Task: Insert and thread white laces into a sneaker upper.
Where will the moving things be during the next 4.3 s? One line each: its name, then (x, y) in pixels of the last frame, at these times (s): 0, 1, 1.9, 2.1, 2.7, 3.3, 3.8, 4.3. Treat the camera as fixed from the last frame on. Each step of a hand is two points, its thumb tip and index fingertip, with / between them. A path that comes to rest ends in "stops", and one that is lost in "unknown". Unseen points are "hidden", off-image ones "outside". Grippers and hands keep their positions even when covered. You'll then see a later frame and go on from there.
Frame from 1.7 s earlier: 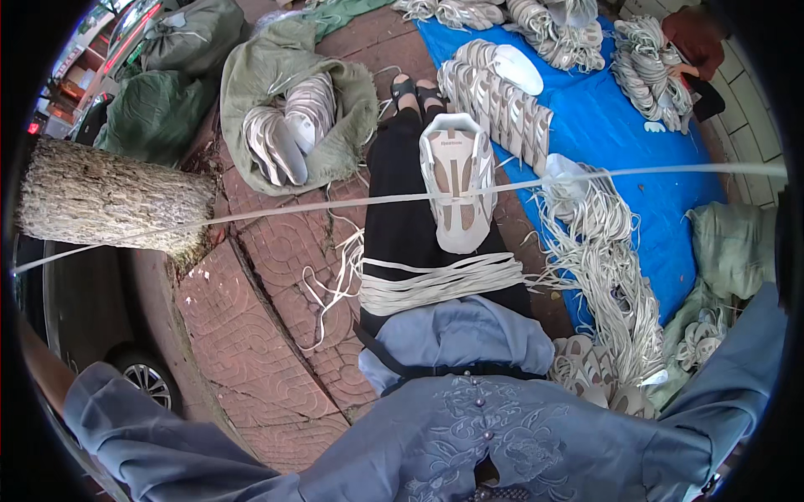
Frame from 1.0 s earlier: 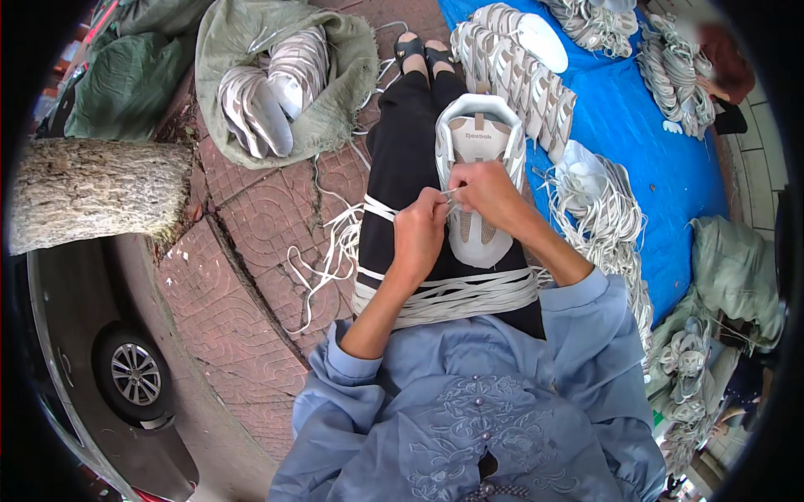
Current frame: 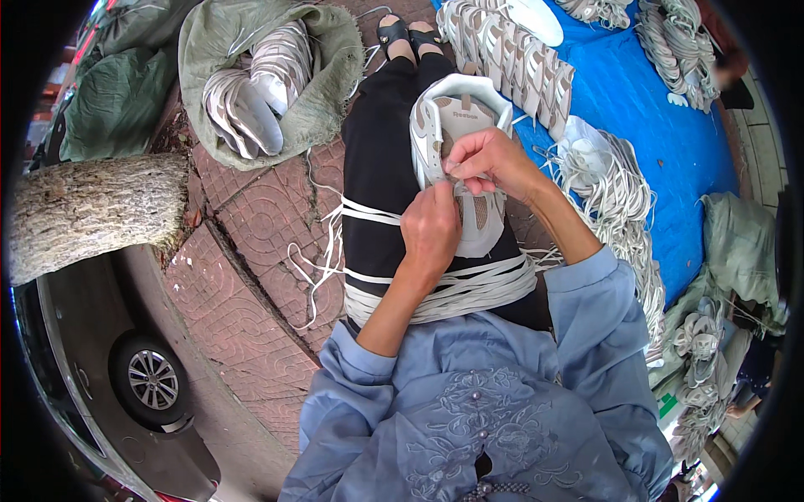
white and beige sneaker upper: (466, 163) (446, 160) (447, 164) (447, 161) (446, 167) (444, 170) (445, 168) (446, 162)
white shoelace: (455, 183) (438, 180) (432, 180) (430, 180) (448, 192) (477, 208) (482, 204) (477, 193)
left hand: (446, 193)/(447, 193) (432, 201)/(421, 193) (432, 197)/(418, 198) (431, 196)/(418, 197) (412, 169)/(416, 167) (474, 188)/(464, 189) (480, 184)/(465, 185) (479, 184)/(472, 183)
right hand: (453, 171)/(453, 174) (445, 171)/(442, 174) (436, 182)/(434, 175) (435, 180)/(430, 174) (483, 179)/(481, 176) (494, 209)/(487, 209) (495, 207)/(493, 199) (488, 197)/(492, 198)

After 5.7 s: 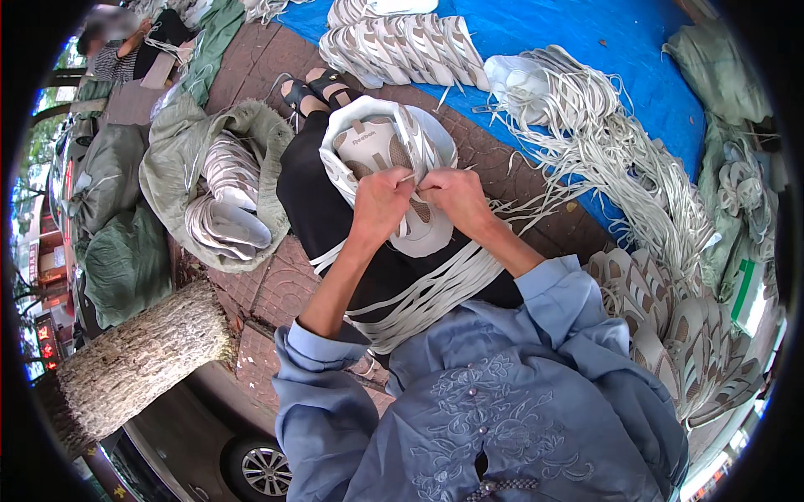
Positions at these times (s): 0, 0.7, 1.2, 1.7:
white shoelace: (415, 192) (410, 181) (411, 182) (385, 184)
left hand: (408, 184)/(412, 180) (403, 173)/(407, 175) (403, 176)/(407, 181) (366, 161)/(386, 151)
right hand: (421, 193)/(430, 193) (427, 177)/(432, 173) (424, 183)/(430, 173) (391, 159)/(393, 165)

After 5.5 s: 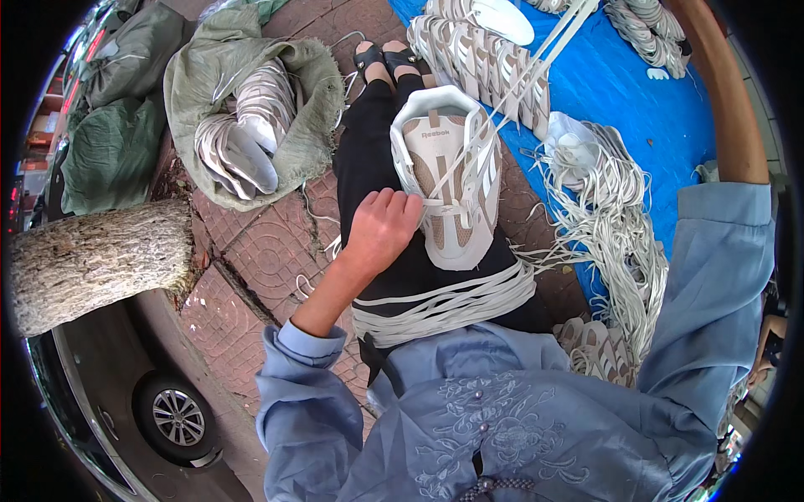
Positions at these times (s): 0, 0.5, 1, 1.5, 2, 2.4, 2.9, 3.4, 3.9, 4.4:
white shoelace: hidden hidden (436, 113) (442, 148) (441, 164) (451, 165) (451, 161) (458, 164) (450, 146) (432, 144)
left hand: (405, 212)/(405, 208) (417, 194)/(414, 170) (433, 89)/(442, 105) (429, 96)/(438, 112) (421, 102)/(432, 116) (423, 78)/(423, 92) (416, 69)/(423, 85) (419, 82)/(427, 98) (432, 74)/(443, 90) (460, 43)/(454, 56)

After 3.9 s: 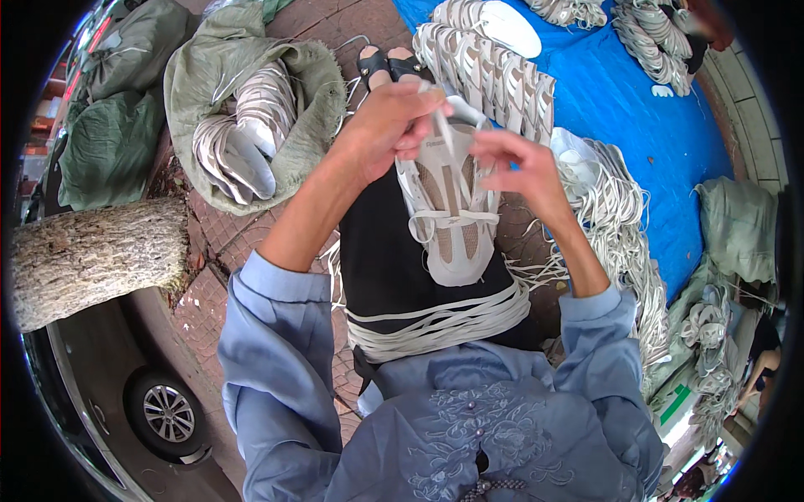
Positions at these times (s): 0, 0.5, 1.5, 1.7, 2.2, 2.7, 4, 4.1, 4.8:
white shoelace: (452, 169) (435, 167) (425, 150) (414, 127) (419, 123) (345, 163) (431, 226) (442, 214) (414, 213)
left hand: (439, 95)/(449, 112) (469, 63)/(462, 75) (465, 277)/(475, 262) (416, 172)/(427, 159) (446, 143)/(458, 129) (213, 128)/(226, 126) (56, 268)/(58, 253) (166, 208)/(174, 179) (394, 243)/(405, 217)
right hand: (480, 182)/(468, 155) (436, 178)/(440, 185) (409, 70)/(417, 72) (394, 54)/(395, 56) (397, 56)/(383, 50) (529, 32)/(522, 15) (758, 213)/(754, 198) (748, 185)/(742, 169) (435, 208)/(425, 194)

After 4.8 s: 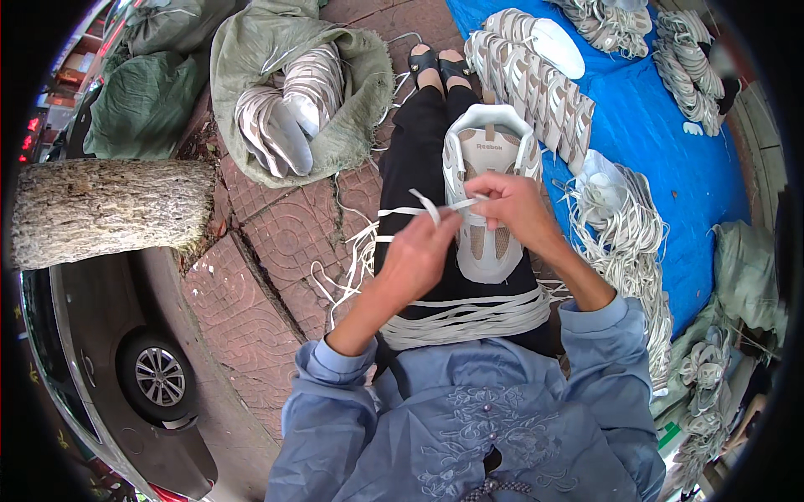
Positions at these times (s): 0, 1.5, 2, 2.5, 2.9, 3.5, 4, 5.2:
white shoelace: (459, 206) (463, 219) (461, 221) (465, 220) (478, 213) (471, 223) (492, 216) (498, 215)
left hand: (435, 232)/(450, 208) (448, 211)/(449, 209) (440, 213)/(440, 215) (450, 212)/(444, 216) (454, 216)/(458, 199) (449, 210)/(442, 215) (488, 188)/(488, 185) (494, 190)/(490, 196)
right hand: (479, 204)/(470, 190) (476, 216)/(480, 214) (474, 218)/(477, 215) (475, 217)/(476, 213) (491, 221)/(492, 214) (500, 221)/(502, 213) (503, 237)/(510, 228) (512, 214)/(517, 215)

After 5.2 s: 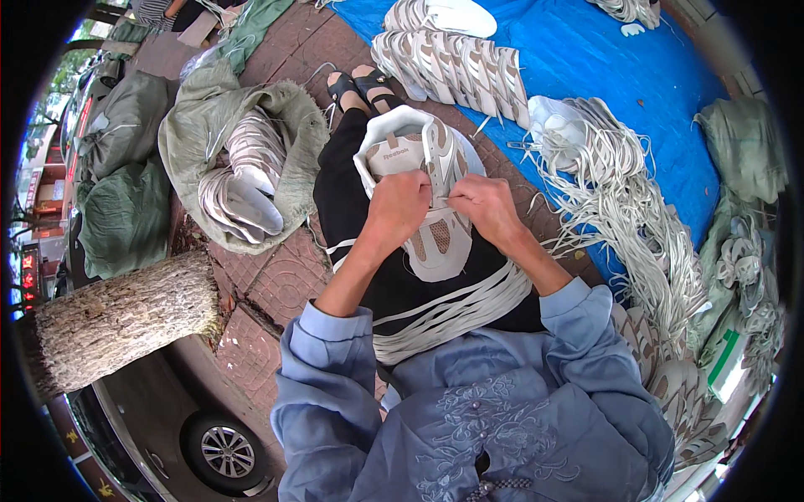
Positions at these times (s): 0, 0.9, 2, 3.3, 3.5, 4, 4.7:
white and beige sneaker upper: (425, 191) (418, 189) (405, 188) (412, 186) stops
white shoelace: (438, 208) (401, 197) (418, 203) (424, 197) (425, 201) (416, 199) (397, 198)
left hand: (423, 186)/(425, 192) (329, 157)/(330, 152) (394, 236)/(384, 225) (387, 211)/(388, 190) (394, 206)/(392, 194) (377, 190)/(376, 186) (272, 221)/(276, 216)
right hand: (451, 201)/(457, 200) (437, 209)/(442, 194) (469, 160)/(453, 148) (479, 147)/(472, 136) (462, 217)/(458, 210) (451, 181)/(451, 177) (457, 179)/(444, 172)

